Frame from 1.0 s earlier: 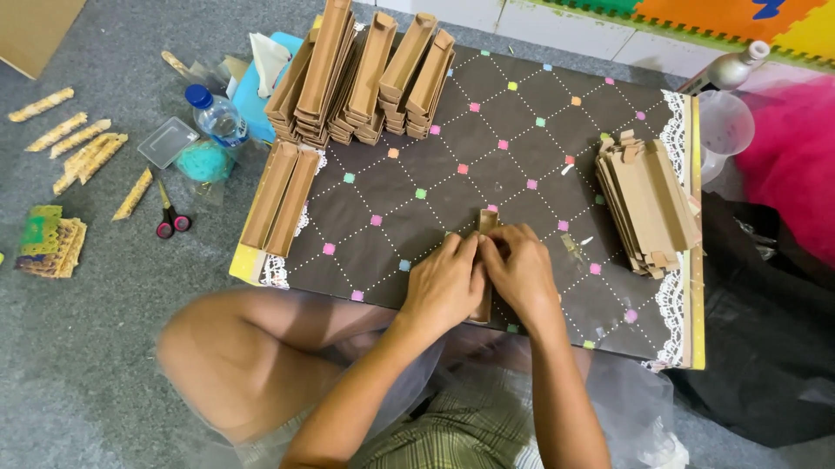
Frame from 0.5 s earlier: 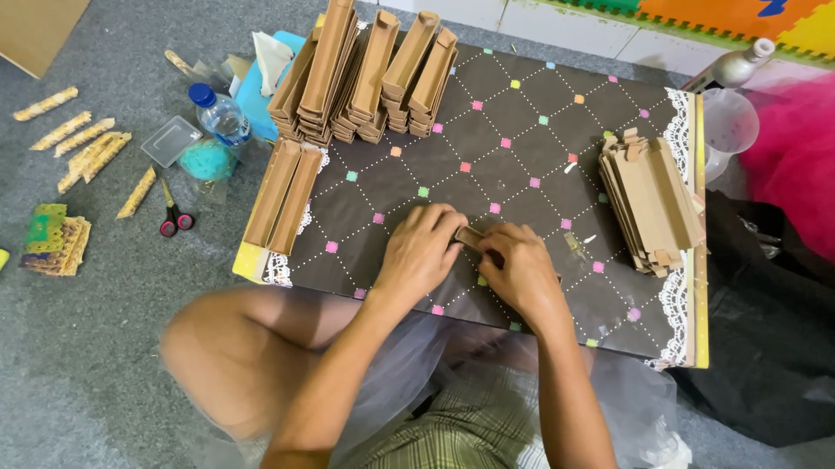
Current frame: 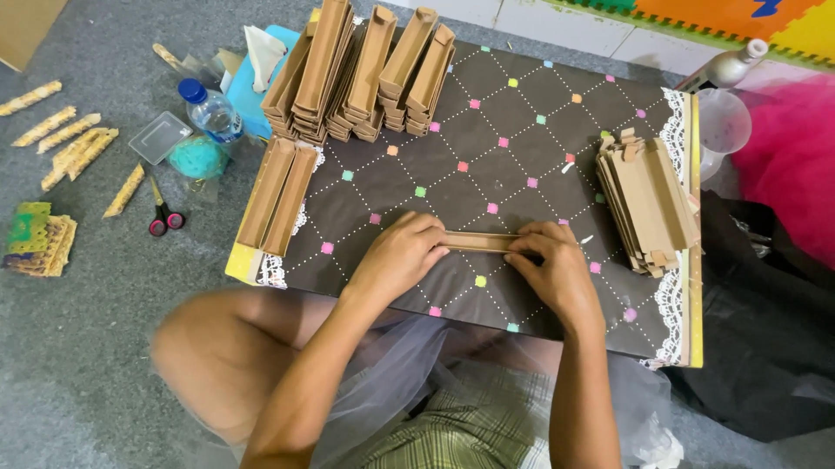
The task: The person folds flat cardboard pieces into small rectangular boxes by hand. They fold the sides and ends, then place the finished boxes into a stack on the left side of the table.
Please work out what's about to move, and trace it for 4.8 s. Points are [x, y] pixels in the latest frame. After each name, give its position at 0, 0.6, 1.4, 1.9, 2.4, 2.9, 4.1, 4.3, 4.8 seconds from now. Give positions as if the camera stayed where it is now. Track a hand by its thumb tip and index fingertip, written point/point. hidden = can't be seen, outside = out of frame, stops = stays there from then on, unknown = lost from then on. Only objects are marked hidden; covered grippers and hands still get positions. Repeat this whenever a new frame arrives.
left hand: [441, 252]/[439, 248] [444, 256]/[444, 251] [461, 260]/[471, 246] [457, 262]/[472, 247] [461, 251]/[462, 243] [469, 252]/[472, 251] [464, 254]/[468, 250] [442, 254]/[449, 220] [432, 256]/[439, 225]
right hand: [511, 260]/[512, 250] [519, 259]/[518, 248] [496, 250]/[498, 237] [472, 253]/[476, 250] [484, 261]/[482, 255] [502, 253]/[506, 244] [488, 264]/[491, 261] stops

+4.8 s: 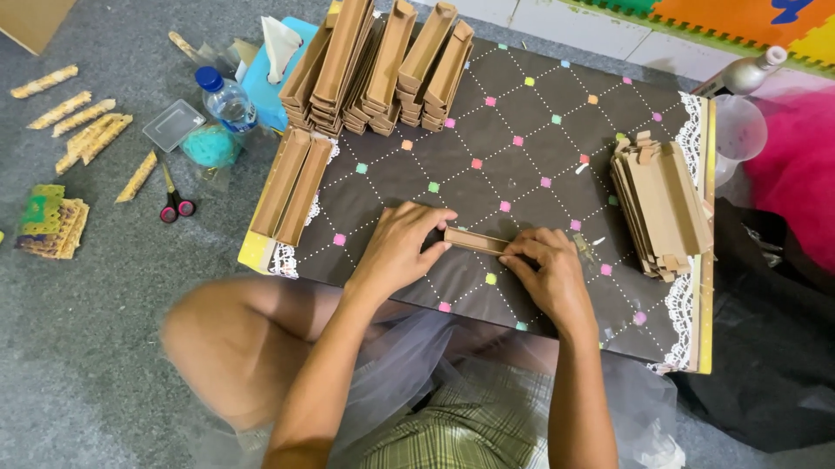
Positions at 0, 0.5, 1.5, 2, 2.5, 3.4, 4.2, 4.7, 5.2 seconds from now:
narrow brown cardboard box: [488, 245] [489, 247] [493, 252] [498, 252] [475, 230] [498, 240] [482, 239] [480, 243] [486, 250]
left hand: [443, 249]/[452, 219] [448, 253]/[458, 229] [467, 255]/[468, 252] [468, 241]/[473, 243] [466, 246]/[464, 224] [465, 257]/[473, 251] [435, 244]/[440, 221] [438, 254]/[434, 247] [464, 261]/[460, 258]
right hand: [505, 260]/[506, 257] [495, 261]/[495, 257] [507, 273]/[512, 263] [513, 281]/[513, 272] [490, 285]/[495, 278] [514, 252]/[514, 245] [511, 258]/[511, 254] [510, 262]/[512, 255] [503, 266]/[507, 255]

